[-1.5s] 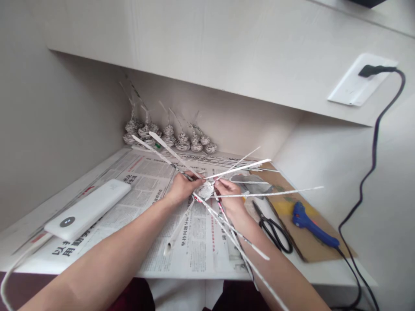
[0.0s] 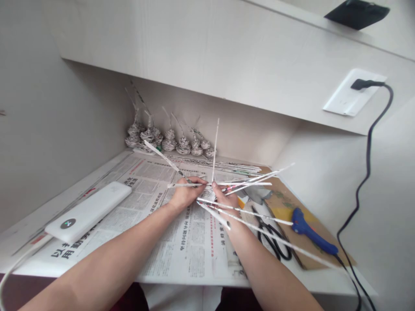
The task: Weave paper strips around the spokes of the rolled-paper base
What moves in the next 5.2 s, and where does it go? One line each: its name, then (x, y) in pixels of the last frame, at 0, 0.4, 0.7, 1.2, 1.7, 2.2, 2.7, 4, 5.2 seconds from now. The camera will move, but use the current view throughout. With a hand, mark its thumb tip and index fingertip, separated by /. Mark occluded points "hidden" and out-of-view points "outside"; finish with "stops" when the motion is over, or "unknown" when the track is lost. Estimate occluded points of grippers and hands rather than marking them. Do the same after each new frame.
woven paper base with spokes: (207, 194) (207, 195) (205, 196) (206, 198) (206, 197) (205, 197) (207, 197) (202, 202) (202, 200)
right hand: (213, 183)/(215, 189) (214, 185)/(216, 190) (210, 184)/(210, 187) (210, 185)/(210, 189) (211, 184)/(211, 186) (212, 185)/(211, 187) (213, 186)/(214, 189) (207, 188)/(207, 191) (209, 186)/(210, 189)

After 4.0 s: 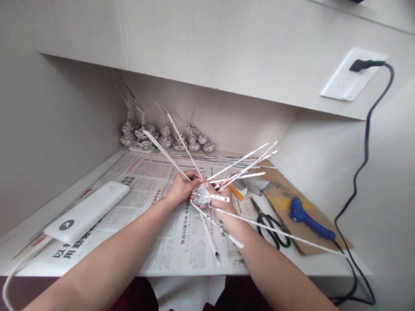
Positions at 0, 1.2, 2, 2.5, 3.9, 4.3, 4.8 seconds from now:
woven paper base with spokes: (201, 196) (201, 194) (203, 192) (199, 182) (204, 188) (202, 186) (204, 189)
left hand: (207, 180)/(202, 181) (205, 180)/(202, 181) (205, 182)/(203, 180) (197, 172)/(195, 172) (203, 178)/(204, 177) (202, 176)/(202, 175) (205, 178)/(205, 178)
right hand: (205, 183)/(205, 185) (207, 181)/(209, 183) (210, 178)/(209, 184) (202, 191)/(201, 180) (209, 180)/(211, 175) (206, 183)/(207, 178) (209, 177)/(213, 177)

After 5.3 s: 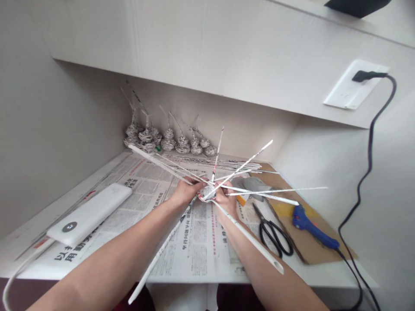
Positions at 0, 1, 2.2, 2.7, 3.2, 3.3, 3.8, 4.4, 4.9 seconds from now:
woven paper base with spokes: (207, 193) (206, 192) (206, 194) (211, 192) (210, 196) (210, 196) (209, 201) stops
left hand: (209, 184)/(210, 182) (209, 183)/(207, 181) (208, 185)/(207, 184) (205, 195)/(210, 179) (205, 193)/(207, 185) (204, 196)/(207, 188) (204, 201)/(207, 202) (206, 191)/(205, 185) (209, 190)/(207, 186)

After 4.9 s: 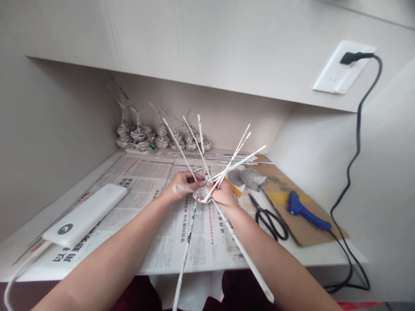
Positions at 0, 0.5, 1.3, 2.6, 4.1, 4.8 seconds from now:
right hand: (206, 183)/(206, 185) (202, 185)/(204, 186) (206, 184)/(206, 186) (202, 183)/(202, 180) (207, 178)/(209, 180) (212, 179)/(217, 177)

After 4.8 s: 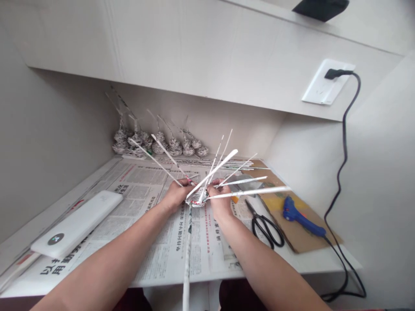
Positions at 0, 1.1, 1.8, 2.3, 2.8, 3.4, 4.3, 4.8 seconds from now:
left hand: (201, 188)/(200, 186) (199, 186)/(198, 183) (200, 184)/(196, 188) (198, 181)/(196, 183) (200, 190)/(197, 189) (194, 192)/(198, 183) (198, 187)/(196, 188) (201, 189)/(196, 189)
right hand: (209, 185)/(214, 183) (204, 184)/(205, 185) (203, 185)/(203, 186) (202, 185)/(205, 187) (199, 189)/(203, 191) (206, 190)/(209, 189) (202, 190)/(202, 190) (201, 190)/(204, 190)

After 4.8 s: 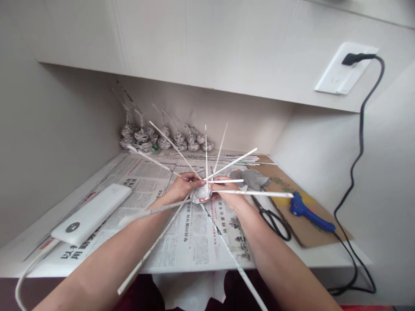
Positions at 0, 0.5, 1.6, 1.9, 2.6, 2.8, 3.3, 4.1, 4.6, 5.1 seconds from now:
woven paper base with spokes: (201, 194) (200, 189) (203, 195) (203, 194) (201, 190) (200, 187) (198, 185) (204, 192) stops
left hand: (207, 183)/(202, 183) (204, 177)/(197, 180) (208, 183)/(206, 181) (208, 182)/(206, 181) (203, 177)/(201, 175) (203, 177)/(200, 175) (201, 172)/(196, 179) (205, 182)/(203, 183) (202, 183)/(202, 181) (205, 181)/(202, 179)
right hand: (207, 184)/(210, 184) (215, 175)/(216, 173) (216, 178)/(215, 176) (220, 172)/(224, 170) (213, 174)/(213, 172) (210, 175)/(210, 173) (209, 179)/(210, 175) (207, 178)/(207, 183) stops

